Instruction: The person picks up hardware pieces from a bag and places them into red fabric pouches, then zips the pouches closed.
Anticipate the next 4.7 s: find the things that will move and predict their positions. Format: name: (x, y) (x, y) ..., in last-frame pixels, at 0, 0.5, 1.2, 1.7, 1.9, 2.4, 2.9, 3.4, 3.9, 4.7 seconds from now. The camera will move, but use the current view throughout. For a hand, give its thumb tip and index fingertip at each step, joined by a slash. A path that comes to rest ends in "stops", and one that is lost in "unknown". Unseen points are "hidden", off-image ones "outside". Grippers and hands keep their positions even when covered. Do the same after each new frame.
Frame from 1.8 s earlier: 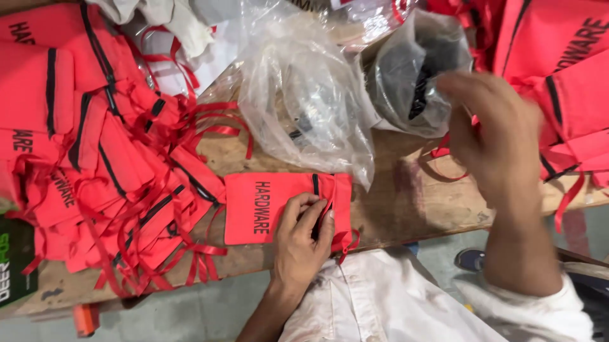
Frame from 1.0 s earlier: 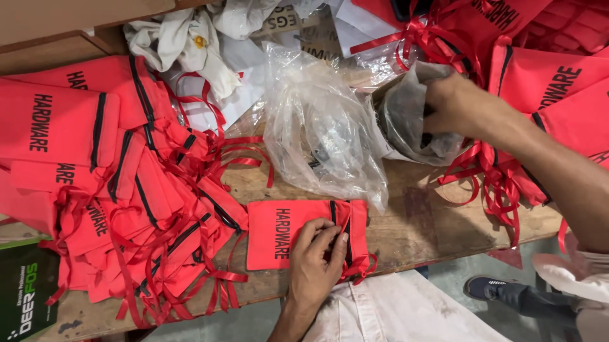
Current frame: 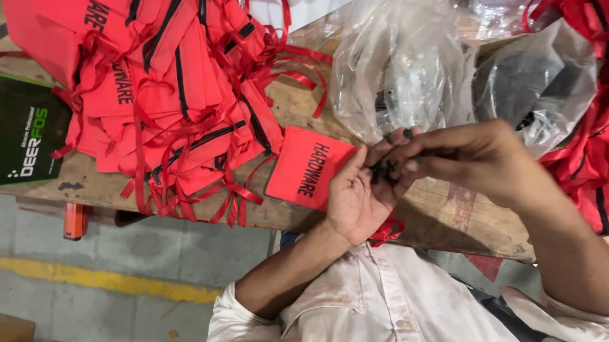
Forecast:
bunch of small black screws: (383, 171) (350, 183) (319, 187) (317, 187) (314, 185) (316, 184) (317, 185) (317, 190) (319, 187) (332, 178)
bunch of small black screws: hidden (427, 163) (425, 158) (412, 146) (409, 153) (402, 170) (413, 158) (424, 145) (445, 161) (480, 187)
left hand: (360, 146)/(398, 139) (326, 162)/(363, 142) (296, 171)/(327, 154) (293, 171)/(324, 154) (292, 170)/(323, 154) (294, 169)/(324, 152) (292, 170)/(323, 154) (294, 176)/(324, 159) (292, 173)/(322, 156) (306, 161)/(333, 148)
right hand: (420, 167)/(405, 151) (439, 175)/(427, 168) (419, 143)/(410, 150) (398, 146)/(404, 141) (416, 153)/(417, 156) (408, 149)/(414, 168) (391, 143)/(383, 124) (411, 138)/(406, 137) (362, 150)/(351, 135) (536, 184)/(471, 161)

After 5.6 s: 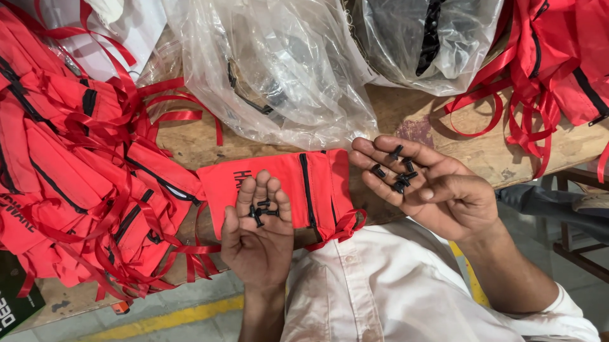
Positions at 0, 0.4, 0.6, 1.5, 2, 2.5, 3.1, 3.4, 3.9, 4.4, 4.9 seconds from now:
bunch of small black screws: (262, 211) (256, 215) (255, 216) (254, 220) (254, 220) (255, 221) (257, 224) (260, 225) (265, 227) (269, 229) (261, 231)
bunch of small black screws: (397, 171) (399, 171) (399, 171) (391, 175) (390, 175) (392, 176) (394, 177) (392, 174) (336, 197) (302, 203) hidden
left hand: (228, 210)/(249, 181) (235, 205)/(250, 196) (233, 204)/(250, 221) (239, 201)/(256, 220) (239, 203)/(256, 220) (241, 203)/(258, 220) (245, 205)/(260, 221) (267, 212)/(278, 218) (288, 198)/(281, 195) (296, 208)/(295, 213) (288, 209)/(286, 213)
right hand: (434, 202)/(381, 143) (450, 172)/(384, 144) (471, 139)/(387, 145) (399, 207)/(372, 149) (412, 189)/(373, 152) (416, 174)/(374, 151) (409, 169)/(385, 155) (407, 162)/(376, 154) (347, 160)/(310, 181) (310, 158)/(276, 184) (304, 162)/(268, 186)

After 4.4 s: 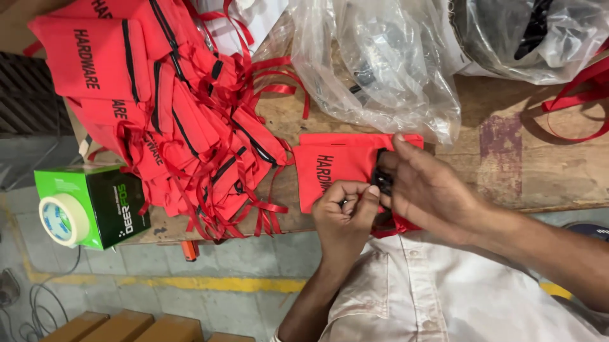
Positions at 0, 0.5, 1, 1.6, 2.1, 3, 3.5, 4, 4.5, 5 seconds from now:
red HARDWARE zip pouch: (354, 179) (356, 175) (346, 170) (347, 171) (345, 170) (342, 173) (364, 160) hidden hidden hidden
bunch of small black screws: (343, 202) (336, 201) hidden hidden hidden hidden hidden hidden (359, 186) (365, 182)
left hand: (371, 188)/(369, 193) (365, 186)/(362, 190) (375, 185)/(374, 182) (372, 196)/(369, 191) (378, 204)/(377, 205) (380, 204)/(375, 206) (385, 203)/(377, 200) (376, 191)/(366, 193) (319, 172)/(361, 151) (308, 166)/(376, 133)
right hand: (400, 137)/(360, 159) (398, 135)/(351, 161) (404, 216)/(388, 194) (399, 210)/(386, 187) (403, 174)/(393, 162) (389, 146)/(381, 130) (421, 161)/(414, 136) unknown

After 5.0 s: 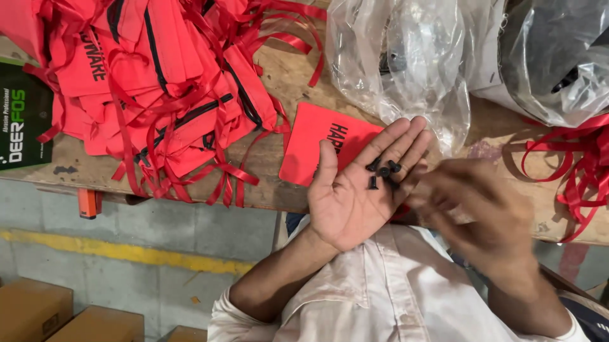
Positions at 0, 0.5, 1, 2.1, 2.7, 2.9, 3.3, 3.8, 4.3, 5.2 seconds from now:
bunch of small black screws: (383, 172) (384, 175) (374, 177) (378, 170) (382, 167) (381, 166) (379, 168) (378, 169) (394, 165) (420, 159)
left hand: (322, 138)/(406, 122) (321, 142)/(404, 126) (310, 146)/(395, 129) (325, 140)/(399, 125) (328, 139)/(407, 126) (325, 139)/(404, 126) (322, 139)/(403, 124) (322, 141)/(402, 126) (369, 165)/(418, 133) (367, 159)/(363, 145)
right hand: (431, 194)/(436, 172) (581, 82)/(595, 55) (589, 71)/(599, 61) (422, 164)/(406, 147) (416, 185)/(383, 165) (404, 200)/(376, 180) (413, 210)/(394, 189) (426, 192)/(401, 172) (432, 147)/(401, 140) (516, 129)/(411, 130)

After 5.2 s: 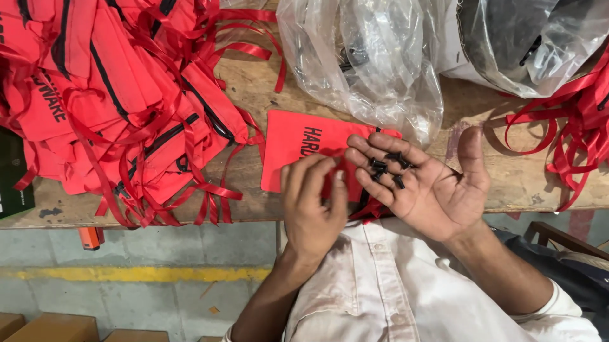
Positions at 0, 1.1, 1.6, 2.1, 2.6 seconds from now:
bunch of small black screws: (388, 167) (400, 172) (399, 172) (402, 169) (420, 169)
left hand: (336, 174)/(329, 160) (360, 182)/(349, 178) (359, 188)/(348, 181) (360, 184)/(348, 180) (355, 175)/(346, 173)
right hand: (479, 127)/(374, 140) (496, 139)/(385, 142) (495, 141)/(385, 141) (500, 137)/(386, 138) (504, 141)/(408, 141)

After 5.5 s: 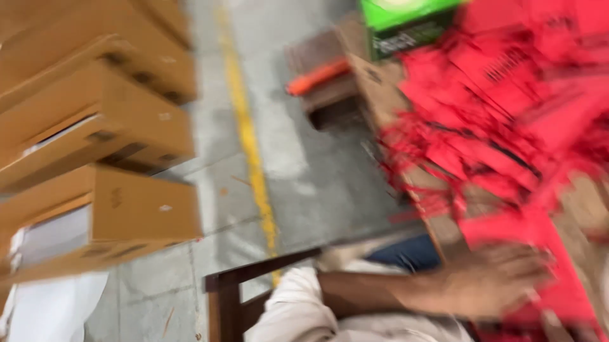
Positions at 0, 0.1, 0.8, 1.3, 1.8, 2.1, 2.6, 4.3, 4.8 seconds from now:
red HARDWARE zip pouch: (528, 271) (528, 271) (543, 262) (545, 260) (547, 260) (548, 263) (551, 270) hidden hidden
left hand: (523, 293)/(544, 269) (518, 292)/(537, 262) (499, 288)/(566, 269) (500, 286)/(567, 265) (508, 286)/(566, 265) (517, 287)/(559, 270) (530, 294)/(550, 279) unknown
right hand: (532, 283)/(547, 277) (545, 330)/(549, 313) (503, 330)/(514, 309) outside/(518, 313) (528, 338)/(535, 318) (518, 335)/(525, 308) (510, 332)/(520, 313) unknown

